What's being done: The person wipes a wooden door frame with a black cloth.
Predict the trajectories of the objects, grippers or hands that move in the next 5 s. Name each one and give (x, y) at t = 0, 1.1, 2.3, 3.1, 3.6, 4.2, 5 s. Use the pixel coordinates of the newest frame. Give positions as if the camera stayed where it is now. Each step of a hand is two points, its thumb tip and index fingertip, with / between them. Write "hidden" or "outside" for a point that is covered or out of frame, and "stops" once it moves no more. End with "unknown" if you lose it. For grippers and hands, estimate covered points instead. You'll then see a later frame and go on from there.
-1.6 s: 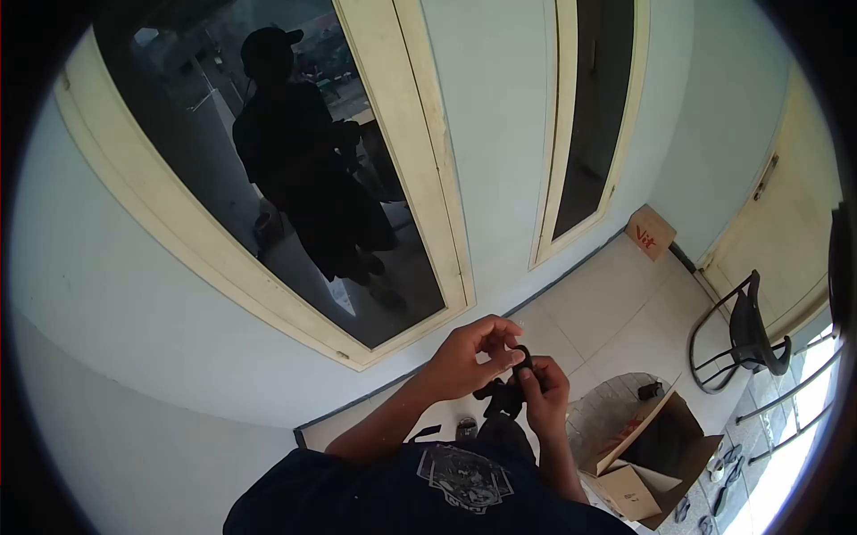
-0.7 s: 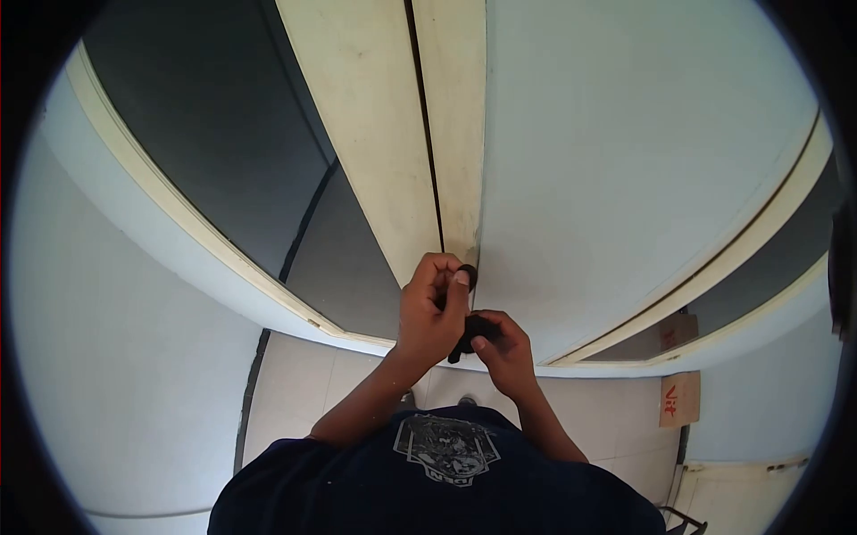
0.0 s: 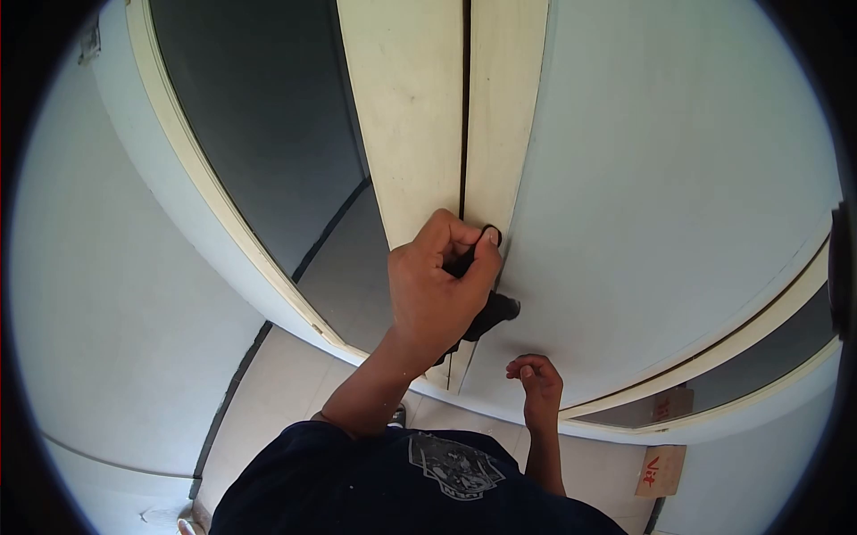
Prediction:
black cloth: (487, 302) (484, 333) (479, 298) (470, 344) (462, 363) (469, 355) (440, 355)
left hand: (486, 235)/(473, 248) (486, 264)/(474, 277) (485, 207)/(470, 221) (476, 281)/(465, 295) (466, 315)/(455, 325) (454, 329)/(449, 333) (457, 317)/(457, 317)
right hand: (523, 367)/(517, 363) (526, 370)/(521, 368) (497, 384)/(495, 377) (488, 380)/(487, 377) (491, 375)/(489, 372) (486, 374)/(495, 354) (451, 351)/(465, 319)

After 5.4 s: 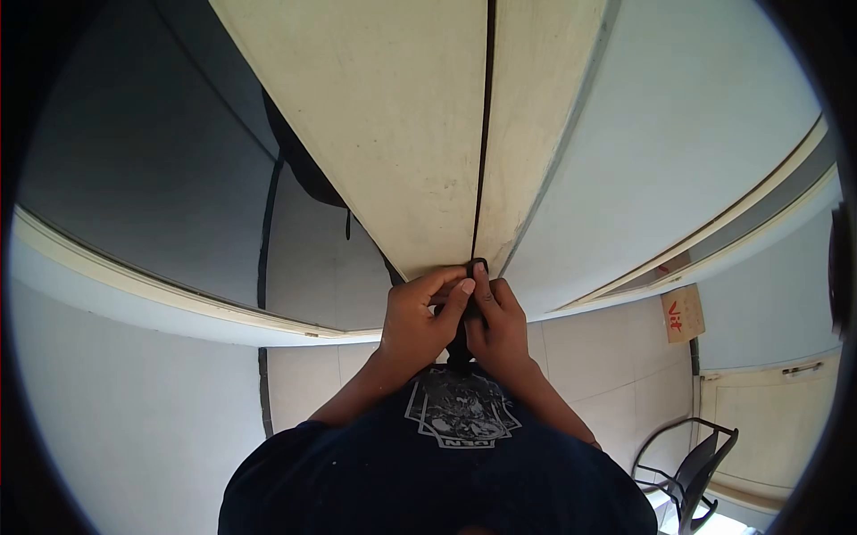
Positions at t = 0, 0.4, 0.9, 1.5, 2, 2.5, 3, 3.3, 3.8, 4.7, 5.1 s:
black cloth: (462, 332) (462, 335) (465, 297) (473, 288) (477, 294) (477, 295) (481, 286) (486, 291) (478, 289) (472, 299) (486, 292)
left hand: (470, 284)/(468, 272) (474, 296)/(476, 277) (478, 300)/(474, 267) (481, 299)/(478, 257) (468, 299)/(473, 260) (464, 298)/(472, 264) (478, 302)/(482, 254) (487, 310)/(493, 255) (478, 301)/(482, 252) (470, 320)/(483, 269) (467, 332)/(482, 256)
right hand: (474, 310)/(474, 260) (476, 312)/(476, 262) (472, 302)/(480, 244) (477, 295)/(490, 233) (478, 298)/(482, 237) (477, 290)/(488, 231) (486, 281)/(498, 212) (492, 280)/(501, 212) (480, 286)/(490, 216) (479, 287)/(485, 220) (484, 271)/(492, 184)

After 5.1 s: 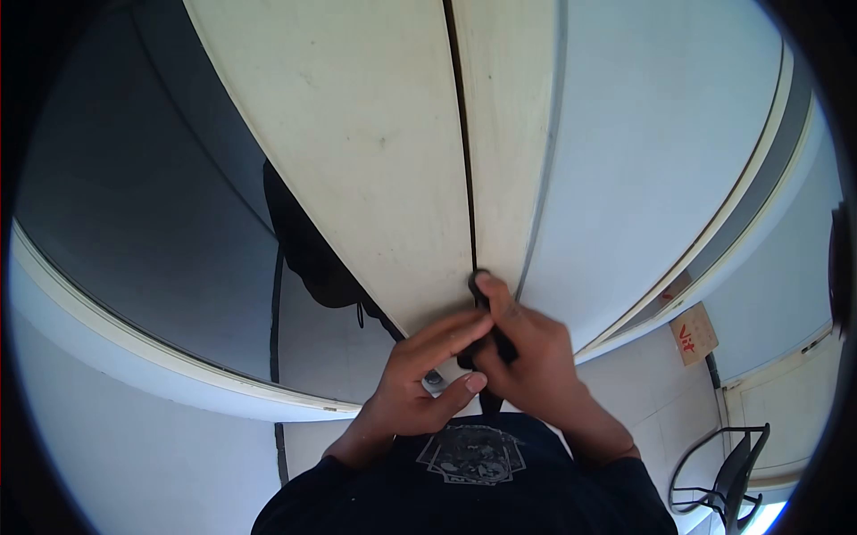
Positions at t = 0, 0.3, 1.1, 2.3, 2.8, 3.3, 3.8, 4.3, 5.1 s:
black cloth: (490, 348) (518, 300) (509, 253) (550, 174) (577, 108) outside outside hidden hidden
left hand: (479, 381)/(484, 319) (482, 376)/(483, 300) (461, 365)/(478, 357) (483, 365)/(498, 358) (490, 365)/(496, 353) (493, 357)/(499, 350) (489, 362)/(493, 352) (492, 367)/(498, 357) (481, 382)/(493, 376)
right hand: (487, 331)/(484, 261) (510, 290)/(523, 196) (539, 247)/(540, 134) (608, 131)/(566, 22) (606, 44)/outside unknown

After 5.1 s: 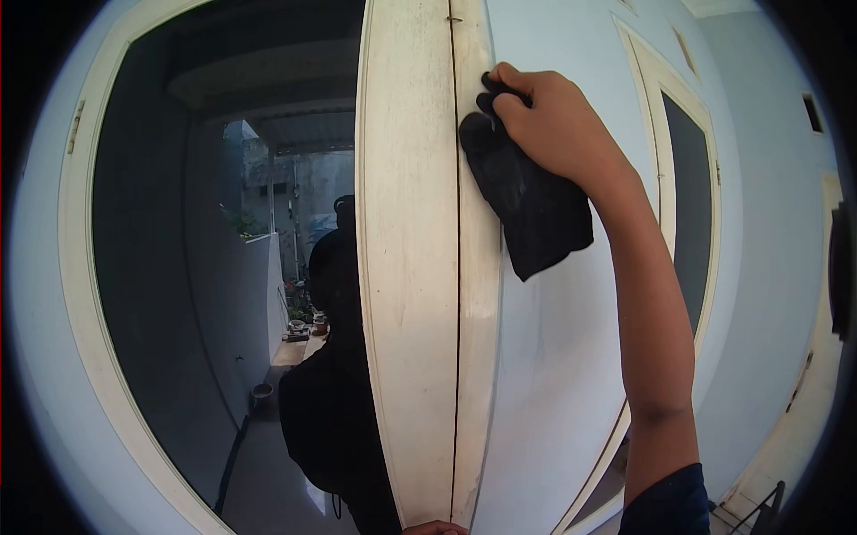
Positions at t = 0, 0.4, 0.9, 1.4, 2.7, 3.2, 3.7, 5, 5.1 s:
black cloth: (528, 197) (523, 178) (519, 210) (529, 229) (530, 263) (541, 210) (562, 204) (503, 109) (520, 182)
left hand: (456, 532)/(464, 532) outside outside outside outside (552, 531)/(556, 525) (552, 532)/(559, 526) outside outside
right hand: (509, 101)/(503, 76) (506, 86)/(501, 70) (506, 111)/(506, 82) (514, 129)/(511, 96) (504, 157)/(482, 118) (509, 115)/(490, 88) (519, 103)/(511, 103) (474, 26)/(488, 38) (479, 90)/(479, 81)

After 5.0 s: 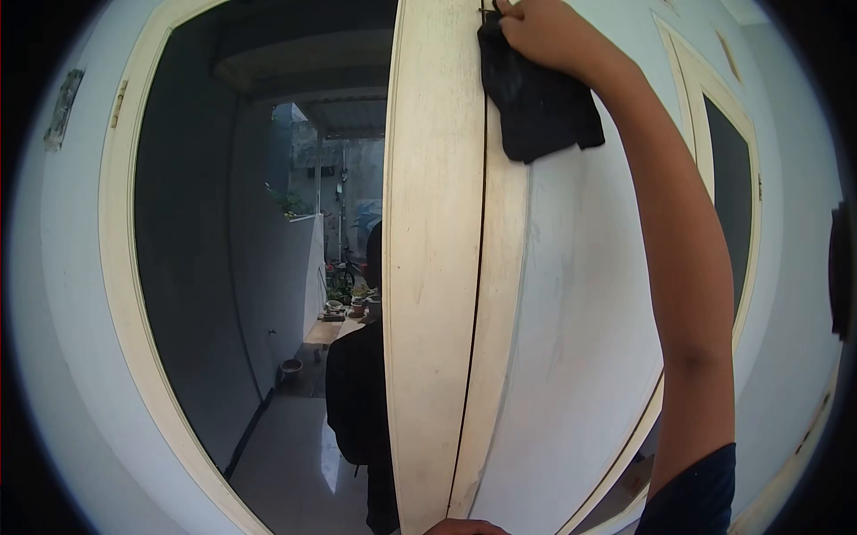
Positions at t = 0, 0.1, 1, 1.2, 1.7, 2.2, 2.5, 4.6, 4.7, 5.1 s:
black cloth: (537, 100) (549, 173) (556, 109) (577, 162) (564, 127) (565, 106) (535, 14) (552, 100) (554, 105) (561, 83)
left hand: outside outside outside outside outside outside outside/(510, 533) outside outside outside
right hand: (506, 17)/(522, 30) (509, 78)/(511, 71) (519, 27)/(533, 34) (527, 58)/(547, 83) (520, 32)/(540, 52) (526, 15)/(531, 25) outside (508, 6)/(529, 22) (510, 8)/(531, 19) (503, 1)/(529, 15)

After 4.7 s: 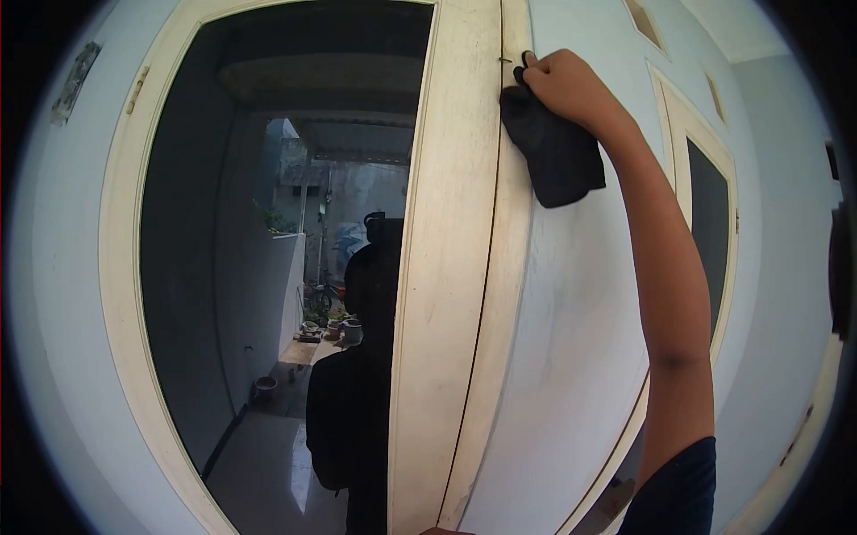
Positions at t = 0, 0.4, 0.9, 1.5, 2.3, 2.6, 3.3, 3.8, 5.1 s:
black cloth: (553, 150) (562, 131) (546, 107) (558, 122) (574, 517) outside outside (472, 477) (518, 416)
left hand: outside outside outside outside outside/(497, 509) outside outside (453, 442)/(449, 440) (538, 402)/(496, 360)
right hand: (526, 59)/(541, 70) (521, 52)/(540, 66) (519, 39)/(539, 52) (517, 58)/(543, 68) (561, 492)/(533, 460) outside outside outside (545, 532)/(535, 533)

